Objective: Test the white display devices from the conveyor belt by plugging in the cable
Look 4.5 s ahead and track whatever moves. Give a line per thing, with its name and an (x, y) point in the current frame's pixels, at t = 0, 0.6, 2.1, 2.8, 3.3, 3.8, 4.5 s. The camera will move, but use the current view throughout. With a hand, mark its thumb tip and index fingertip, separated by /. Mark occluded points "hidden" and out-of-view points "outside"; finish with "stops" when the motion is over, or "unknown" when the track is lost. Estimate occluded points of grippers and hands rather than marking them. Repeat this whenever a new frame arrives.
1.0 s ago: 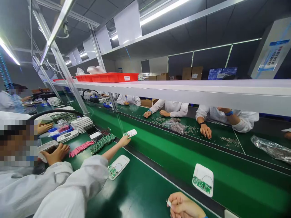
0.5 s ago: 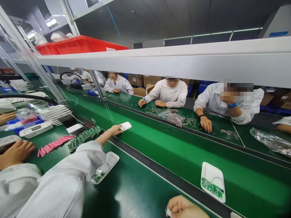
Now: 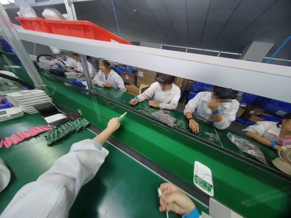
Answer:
white display device: (122, 117) (190, 207) outside outside outside outside (149, 146)
white power cable: (163, 201) (218, 212) outside outside hidden hidden (187, 206)
left hand: (126, 119)/(126, 120) (185, 172)/(188, 169) (201, 213)/(200, 201) outside outside outside (150, 141)/(149, 141)
right hand: (162, 199)/(160, 196) (222, 206)/(220, 214) outside outside unknown

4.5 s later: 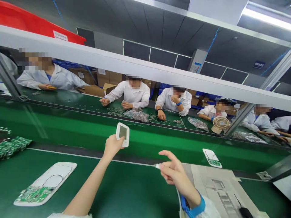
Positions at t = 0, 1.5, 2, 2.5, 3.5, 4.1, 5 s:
white display device: (123, 134) (192, 158) stops
white display device: (46, 184) (54, 210) (86, 215) outside (151, 158) stops
white power cable: (158, 166) (153, 211) outside (161, 208) (167, 194) (167, 194) (167, 190)
left hand: (125, 137)/(124, 138) outside/(63, 207) unknown
right hand: (161, 165)/(158, 154) (138, 207)/(136, 207) (138, 191)/(137, 190) (155, 175)/(154, 175) (160, 170)/(160, 173) stops

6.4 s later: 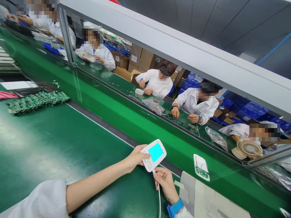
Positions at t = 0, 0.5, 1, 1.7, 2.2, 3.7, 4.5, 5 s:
white display device: (153, 155) (134, 118) (144, 131) (153, 137) stops
white power cable: (159, 193) (161, 188) (161, 186) (170, 183) (171, 185) (169, 187) stops
left hand: (152, 157)/(154, 149) (130, 127)/(133, 119) (157, 140)/(150, 129) (161, 183)/(170, 167) (161, 174)/(163, 163) stops
right hand: (154, 173)/(153, 171) (157, 171)/(158, 174) (159, 170)/(159, 173) (169, 169)/(168, 172) (170, 169)/(170, 172) (167, 169)/(168, 173) stops

